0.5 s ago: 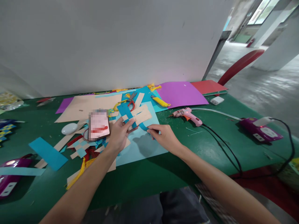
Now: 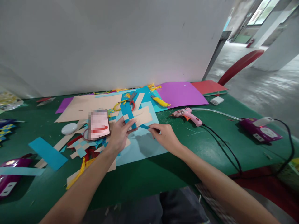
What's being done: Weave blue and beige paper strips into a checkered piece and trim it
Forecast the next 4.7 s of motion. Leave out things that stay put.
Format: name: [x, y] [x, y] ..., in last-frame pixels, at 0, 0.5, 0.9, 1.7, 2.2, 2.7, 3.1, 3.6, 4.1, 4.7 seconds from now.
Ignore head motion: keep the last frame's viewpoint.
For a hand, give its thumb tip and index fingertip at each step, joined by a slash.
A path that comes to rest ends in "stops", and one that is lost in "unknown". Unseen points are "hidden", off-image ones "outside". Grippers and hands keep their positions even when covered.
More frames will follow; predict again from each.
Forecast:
blue and beige woven paper piece: [135, 116] [136, 117] [137, 118] [139, 120] [139, 123] [137, 119] [132, 118] [134, 119] [137, 119] [137, 119]
blue paper strip: [148, 128] [149, 130] [149, 130] [148, 128] [147, 128] [144, 128] [139, 125] [140, 125] [140, 122] [140, 122]
left hand: [136, 119]/[134, 116] [138, 121]/[137, 118] [134, 119]/[134, 118] [136, 121]/[137, 122] [139, 123]/[138, 124] [135, 120]/[134, 120] [133, 117]/[130, 117] [133, 118]/[133, 120] [135, 120]/[134, 118] [136, 120]/[136, 117]
right hand: [151, 130]/[149, 135] [149, 129]/[148, 136] [149, 127]/[150, 135] [147, 129]/[147, 122] [145, 132]/[154, 110] [145, 131]/[154, 110] [146, 131]/[147, 133] [148, 129]/[150, 133] [147, 129]/[150, 134] [145, 131]/[145, 134]

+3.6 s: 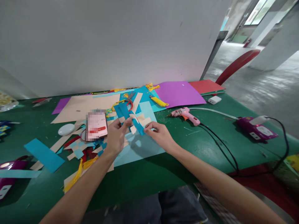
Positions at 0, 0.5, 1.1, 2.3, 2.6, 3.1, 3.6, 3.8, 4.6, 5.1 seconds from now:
blue and beige woven paper piece: [131, 119] [134, 119] [135, 119] [133, 118] [134, 118] [135, 118] [135, 118] [135, 118] [138, 125] [142, 133]
left hand: [131, 118]/[130, 120] [133, 120]/[132, 118] stops
right hand: [146, 129]/[148, 133] [145, 129]/[148, 135] [143, 131]/[143, 134] [139, 136]/[140, 137] [140, 133]/[140, 139] [141, 131]/[139, 138] [141, 130]/[139, 137] [141, 131]/[138, 137] [150, 128]/[144, 129] [153, 128]/[145, 120]

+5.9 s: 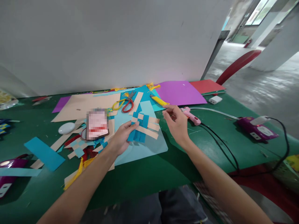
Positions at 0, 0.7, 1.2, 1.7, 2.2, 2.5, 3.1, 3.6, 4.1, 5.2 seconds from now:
left hand: [140, 124]/[140, 124] [141, 122]/[143, 122] [144, 125]/[144, 125] [143, 125]/[139, 131] stops
right hand: [164, 113]/[162, 108] [149, 126]/[151, 129] [151, 128]/[153, 130] [147, 130]/[152, 135] [150, 130]/[153, 131] [154, 124]/[154, 126] [157, 123]/[155, 122] [156, 124]/[154, 122] [152, 127]/[152, 124] [152, 128]/[150, 122]

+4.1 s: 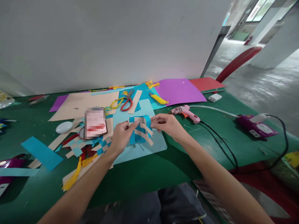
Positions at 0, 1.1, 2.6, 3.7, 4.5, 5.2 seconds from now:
right hand: [151, 125]/[150, 123] [151, 126]/[149, 120] [153, 119]/[155, 122] [152, 119]/[151, 123] [150, 123]/[149, 122] [152, 120]/[150, 117]

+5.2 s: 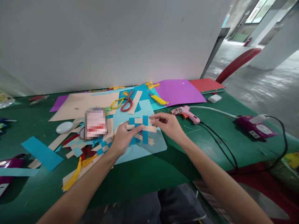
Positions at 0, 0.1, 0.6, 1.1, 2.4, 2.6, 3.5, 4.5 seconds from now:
blue and beige woven paper piece: [141, 129] [141, 129] [142, 128] [138, 126] stops
left hand: [144, 127]/[141, 124] [143, 126]/[141, 124] [145, 127]/[140, 122] [140, 124]/[136, 121] [140, 124]/[137, 119] [143, 126]/[138, 118] [143, 127]/[137, 118] [139, 122]/[138, 119]
right hand: [152, 120]/[150, 117] [150, 121]/[150, 113] [151, 123]/[152, 108] [147, 131]/[152, 135] [144, 133]/[147, 135] [145, 132]/[147, 135] [146, 129]/[148, 132] [148, 128]/[151, 130]

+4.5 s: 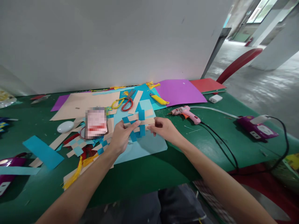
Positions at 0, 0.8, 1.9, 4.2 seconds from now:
blue and beige woven paper piece: [139, 124] [144, 123] [144, 123] [146, 124]
left hand: [140, 122]/[138, 119] [144, 126]/[142, 125] [143, 125]/[139, 114] [147, 130]/[145, 130]

